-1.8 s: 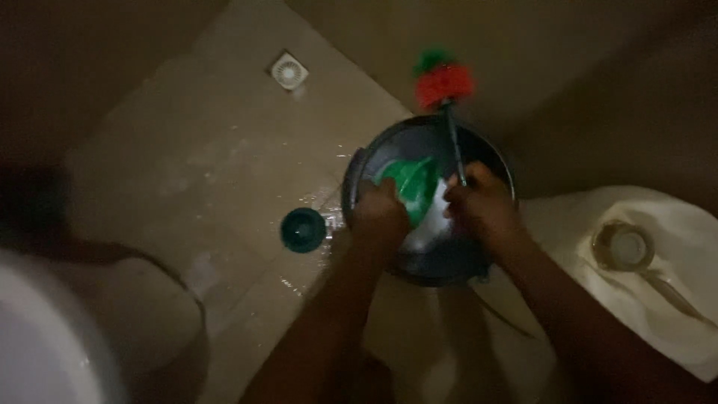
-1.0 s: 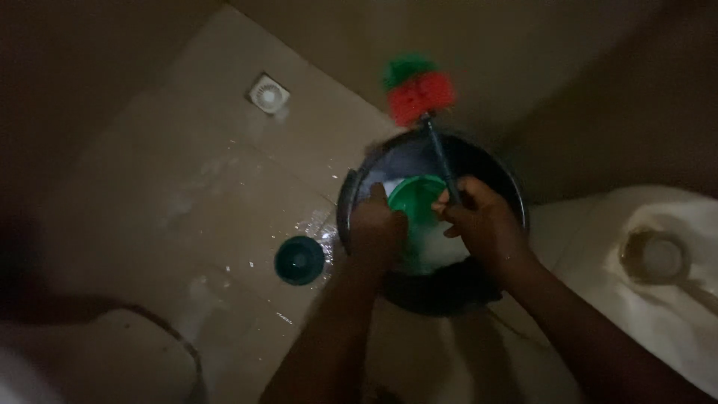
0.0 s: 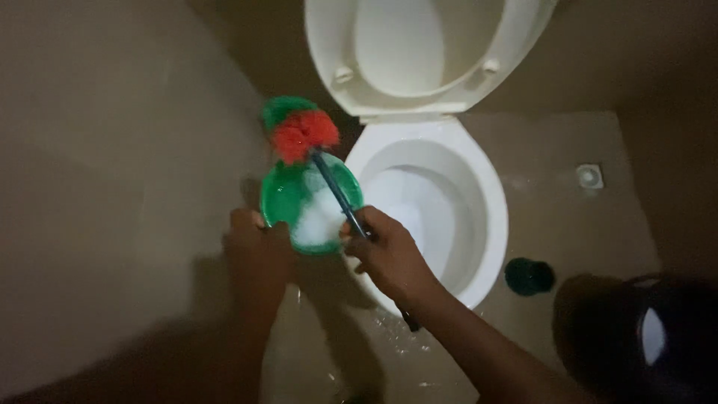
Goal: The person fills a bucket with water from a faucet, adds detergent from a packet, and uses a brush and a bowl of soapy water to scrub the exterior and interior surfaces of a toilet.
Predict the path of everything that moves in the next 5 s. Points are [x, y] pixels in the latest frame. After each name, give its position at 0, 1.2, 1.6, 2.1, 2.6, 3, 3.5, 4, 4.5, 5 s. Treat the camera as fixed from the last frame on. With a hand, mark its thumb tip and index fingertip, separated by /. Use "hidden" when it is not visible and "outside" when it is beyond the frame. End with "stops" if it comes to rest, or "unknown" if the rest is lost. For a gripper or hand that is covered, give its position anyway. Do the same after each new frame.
red and green toilet brush: [339, 198] [278, 198] [287, 173] [305, 181] [263, 3] [406, 140] [539, 104] outside outside outside
green plastic bowl: [311, 204] [265, 267] [255, 209] [215, 213] [30, 13] [214, 109] [452, 35] outside outside outside
left hand: [277, 223]/[262, 223] [245, 259]/[241, 260] [262, 208]/[259, 209] [245, 229]/[244, 233] [169, 88]/[186, 112] [235, 136]/[241, 147] [395, 77]/[376, 91] [610, 280]/[588, 263] outside outside/[664, 88]
right hand: [349, 244]/[346, 236] [281, 235]/[283, 229] [295, 206]/[300, 209] [312, 218]/[311, 218] [280, 95]/[296, 95] [407, 187]/[407, 191] [528, 169]/[519, 156] outside outside outside

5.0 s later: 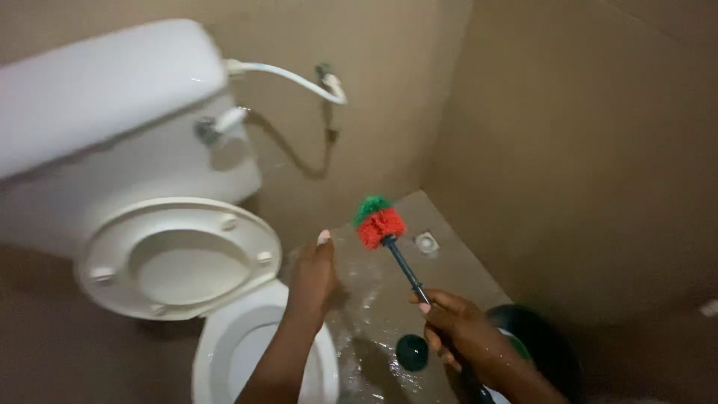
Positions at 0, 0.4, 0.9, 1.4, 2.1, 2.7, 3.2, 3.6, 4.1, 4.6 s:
red and green toilet brush: [409, 276] [250, 244] [196, 149] [158, 128] [29, 258] [206, 232] [282, 192] [265, 205] [229, 159] [216, 171]
left hand: [325, 233]/[327, 248] [79, 237]/[70, 210] [7, 222]/[11, 215] outside outside [56, 198]/[89, 152] [127, 206]/[140, 156] [166, 176]/[172, 144] [161, 166]/[155, 134] [153, 153]/[135, 125]
right hand: [424, 304]/[412, 307] [290, 286]/[292, 281] [232, 281]/[238, 259] [114, 240]/[128, 221] [91, 273]/[110, 249] [225, 276]/[244, 251] [285, 218]/[300, 224] [263, 225]/[273, 214] [242, 179]/[245, 174] [244, 201]/[233, 177]

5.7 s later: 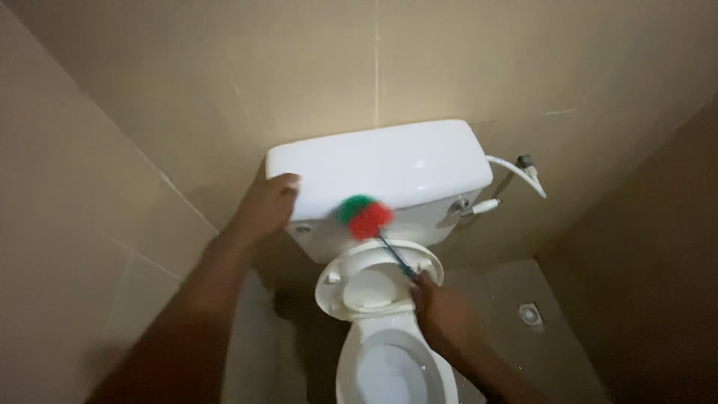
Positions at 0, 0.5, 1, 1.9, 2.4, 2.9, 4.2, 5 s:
red and green toilet brush: [401, 260] [396, 238] [377, 250] [377, 245] [376, 260] [448, 244] [326, 266] [362, 268]
left hand: [294, 186]/[297, 177] [351, 209]/[356, 193] [338, 223]/[349, 201] [334, 209]/[348, 191] [336, 213]/[347, 195] [327, 218]/[340, 197] [329, 213]/[338, 193] [317, 216]/[327, 195]
right hand: [413, 290]/[417, 281] [421, 255]/[441, 252] [382, 262]/[406, 262] [386, 257]/[408, 258] [386, 276]/[396, 276] [459, 253]/[480, 258] [326, 275]/[351, 280] [375, 279]/[398, 291]

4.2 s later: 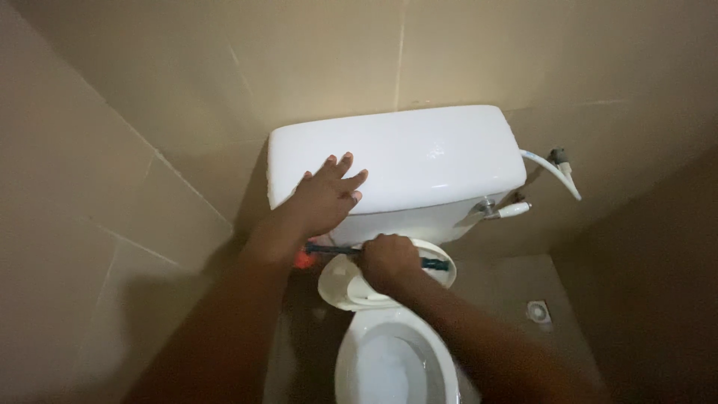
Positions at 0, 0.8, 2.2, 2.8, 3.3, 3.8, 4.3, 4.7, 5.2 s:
red and green toilet brush: [352, 251] [391, 254] [510, 260] [426, 245] [435, 252] [453, 237] [463, 229] [483, 230] [465, 193]
left hand: [357, 197]/[364, 173] [343, 200]/[353, 176] [366, 187]/[381, 166] [415, 176]/[437, 144] [437, 161]/[441, 130] [435, 149]/[422, 114] [427, 141]/[416, 111] [424, 142]/[415, 111] [418, 138]/[416, 109]
right hand: [353, 262]/[379, 266] [406, 266]/[429, 278] [520, 281]/[532, 302] [399, 247]/[402, 246] [406, 271]/[402, 266] [448, 252]/[446, 259] [462, 253]/[460, 261] [495, 273]/[499, 240] [469, 228]/[469, 207]

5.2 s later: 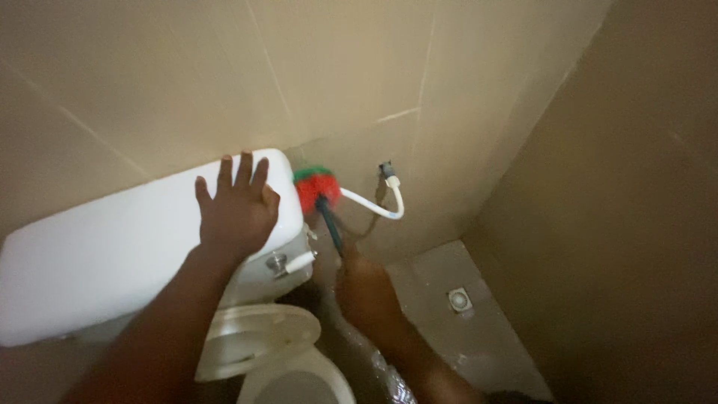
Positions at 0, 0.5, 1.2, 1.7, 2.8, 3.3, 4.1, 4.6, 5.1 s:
red and green toilet brush: [335, 236] [334, 258] [286, 189] [258, 230] [148, 254] [211, 298] [231, 333] [245, 317] [221, 285]
left hand: [266, 192]/[261, 162] [265, 200]/[257, 170] [206, 205]/[218, 180] [207, 224]/[175, 203] [168, 250]/[171, 247] [202, 302]/[222, 315] [223, 328]/[238, 328] [241, 315]/[252, 310] [216, 278]/[233, 278]
right hand: [345, 272]/[343, 249] [349, 299]/[347, 272] [318, 219]/[295, 185] [290, 263]/[274, 230] [158, 265]/[148, 244] [252, 208]/[248, 186] [223, 240]/[215, 210] [208, 227]/[205, 202] [202, 246]/[198, 220]

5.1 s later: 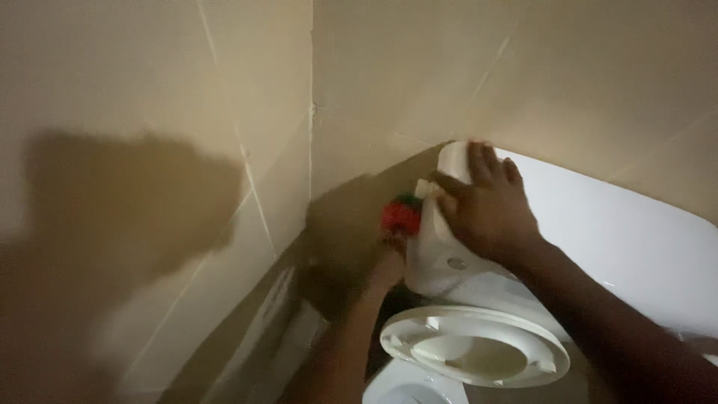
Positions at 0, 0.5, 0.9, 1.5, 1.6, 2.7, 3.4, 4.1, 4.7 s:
red and green toilet brush: [397, 233] [390, 234] [396, 230] [398, 251] [402, 237] [475, 272] [440, 317] [414, 370] [451, 367]
white toilet seat with lid: [473, 347] [473, 347] [473, 347] [473, 347] [473, 347] [438, 304] [416, 332] [406, 355] [437, 385]
left hand: [403, 226]/[405, 233] [397, 226]/[398, 239] [399, 233]/[395, 233] [402, 251]/[399, 253] [404, 238]/[402, 249] [395, 259]/[394, 262] [375, 284]/[376, 290] [349, 357]/[352, 359] [383, 320]/[386, 329]
right hand: [441, 198]/[440, 170] [427, 204]/[430, 178] [427, 190]/[429, 164] [429, 182]/[436, 158] [435, 179]/[439, 157] [490, 289]/[476, 268] [447, 334]/[443, 322] [416, 394]/[418, 383] [453, 389]/[453, 379]

